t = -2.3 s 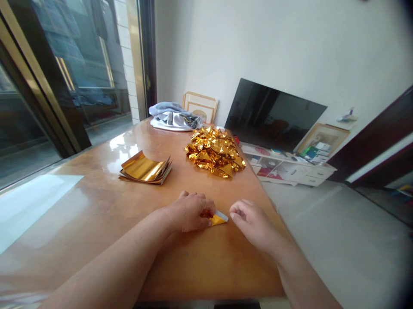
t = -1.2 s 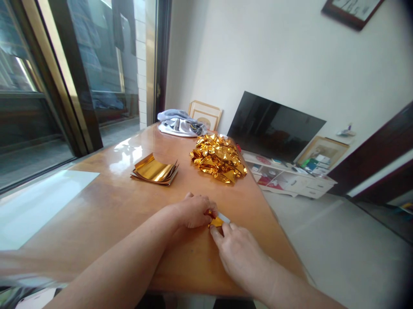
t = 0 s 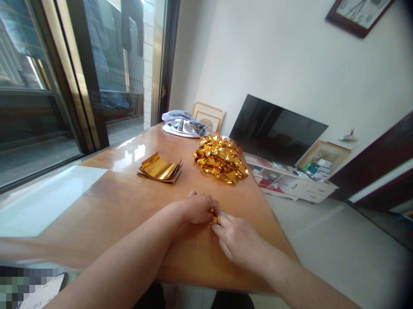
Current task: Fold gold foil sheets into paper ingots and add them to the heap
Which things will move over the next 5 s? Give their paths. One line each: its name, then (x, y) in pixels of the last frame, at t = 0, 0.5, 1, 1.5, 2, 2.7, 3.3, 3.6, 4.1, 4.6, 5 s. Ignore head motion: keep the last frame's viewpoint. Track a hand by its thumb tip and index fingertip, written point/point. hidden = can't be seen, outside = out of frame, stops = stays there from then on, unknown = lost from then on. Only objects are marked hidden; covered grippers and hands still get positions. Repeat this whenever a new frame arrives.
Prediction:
left hand: (214, 219)/(217, 217) (214, 220)/(217, 217) (214, 220)/(217, 218) (213, 217)/(217, 217) (215, 219)/(216, 217) (213, 215)/(215, 211) (214, 216)/(213, 210) (213, 215)/(211, 213) (213, 215)/(211, 212) stops
right hand: (221, 233)/(213, 232) (220, 235)/(212, 231) (220, 240)/(211, 232) (224, 237)/(214, 228) (233, 226)/(226, 227) (225, 218)/(229, 220) (226, 219)/(227, 223) (225, 220)/(226, 224) (226, 217)/(227, 220) (224, 218)/(225, 219) (223, 217)/(223, 218)

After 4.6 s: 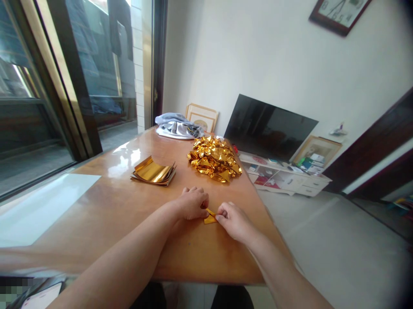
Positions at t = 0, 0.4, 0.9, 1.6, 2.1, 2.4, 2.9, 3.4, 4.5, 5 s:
folded gold foil sheet: (210, 217) (209, 217) (223, 218) (231, 285) (230, 295) (233, 305) outside (235, 308) outside outside
left hand: (208, 215)/(205, 208) (206, 214)/(207, 209) (223, 226)/(221, 206) (227, 280)/(225, 276) (232, 295)/(235, 288) (238, 308)/(240, 296) outside outside/(246, 302) outside/(240, 301) outside
right hand: (219, 216)/(220, 217) (218, 215)/(218, 216) (238, 220)/(239, 224) (265, 301)/(254, 293) (257, 303)/(250, 301) outside outside outside outside outside

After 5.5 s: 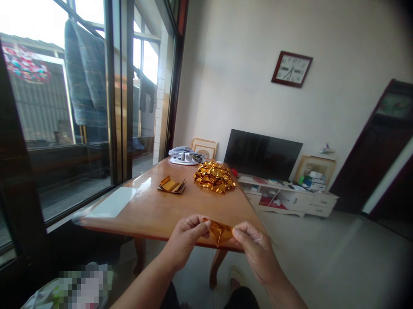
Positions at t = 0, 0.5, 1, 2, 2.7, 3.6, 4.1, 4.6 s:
folded gold foil sheet: (219, 233) (215, 235) (219, 238) (218, 238) (218, 241) (217, 242) (214, 233) (216, 228)
left hand: (210, 223)/(212, 231) (216, 228)/(216, 236) (213, 227)/(214, 230) (214, 228)/(213, 231) (217, 229)/(215, 233) (216, 227)/(215, 235) (209, 218)/(210, 229) (208, 213)/(210, 223)
right hand: (236, 229)/(234, 238) (225, 228)/(223, 218) (224, 228)/(223, 236) (223, 230)/(223, 236) (224, 232)/(222, 237) (222, 231)/(221, 237) (226, 229)/(223, 236) (230, 225)/(229, 235)

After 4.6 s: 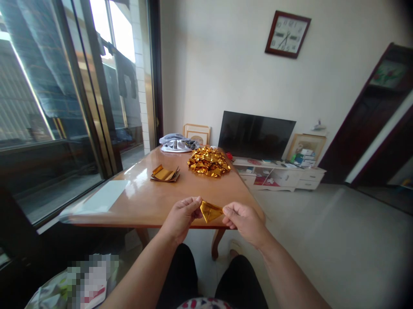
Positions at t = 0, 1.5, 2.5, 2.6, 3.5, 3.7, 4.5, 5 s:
folded gold foil sheet: (210, 212) (212, 221) (212, 213) (212, 213) (209, 219) (210, 221) (212, 229) (208, 217)
left hand: (202, 199)/(204, 208) (210, 208)/(209, 217) (212, 211)/(210, 211) (211, 211)/(210, 210) (211, 207)/(209, 213) (210, 206)/(208, 212) (211, 209)/(210, 218) (200, 200)/(199, 209)
right hand: (224, 208)/(224, 217) (217, 216)/(215, 219) (217, 214)/(217, 220) (216, 214)/(216, 220) (213, 216)/(213, 222) (214, 216)/(214, 222) (213, 218)/(214, 222) (219, 212)/(216, 217)

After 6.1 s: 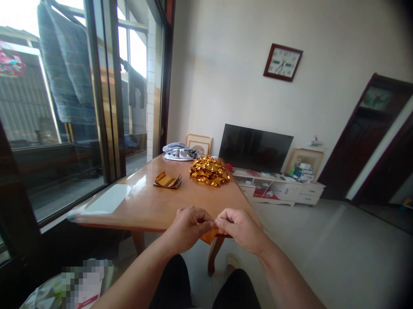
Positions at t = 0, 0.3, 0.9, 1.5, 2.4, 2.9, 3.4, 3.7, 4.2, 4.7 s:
folded gold foil sheet: (210, 233) (208, 226) (212, 217) (216, 216) (216, 219) (216, 221) (217, 223) stops
left hand: (216, 224)/(213, 229) (211, 216)/(208, 226) (211, 214)/(212, 215) (214, 216)/(215, 218) (214, 217)/(215, 219) (214, 217)/(214, 223) (214, 218)/(213, 222) (215, 219)/(213, 225) (216, 224)/(216, 219) (208, 225)/(207, 212)
right hand: (217, 219)/(219, 227) (230, 204)/(227, 213) (220, 211)/(216, 209) (222, 210)/(220, 212) (221, 208)/(220, 212) (226, 205)/(225, 210) (220, 211)/(220, 216) (222, 212)/(221, 214) (226, 209)/(222, 215) (232, 207)/(229, 213)

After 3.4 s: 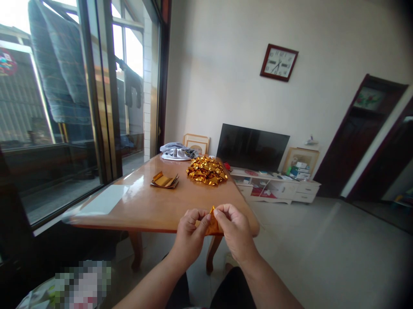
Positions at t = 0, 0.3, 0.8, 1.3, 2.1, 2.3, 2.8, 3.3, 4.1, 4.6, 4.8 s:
folded gold foil sheet: (214, 222) (214, 222) (216, 224) (216, 221) (222, 203) (217, 197) (201, 183) stops
left hand: (211, 217)/(210, 221) (211, 218)/(211, 224) (212, 223)/(212, 219) (205, 225)/(204, 211) (202, 187)/(206, 196) (172, 169)/(181, 172) (195, 160)/(190, 165) (190, 173)/(193, 180) (198, 184)/(199, 184) stops
right hand: (217, 210)/(216, 215) (218, 211)/(218, 213) (223, 208)/(219, 214) (228, 206)/(226, 212) (234, 195)/(230, 197) (229, 191)/(225, 194) (211, 177)/(207, 182) (209, 176)/(207, 178) (211, 178)/(209, 182) (209, 180)/(208, 183) (207, 182)/(206, 184)

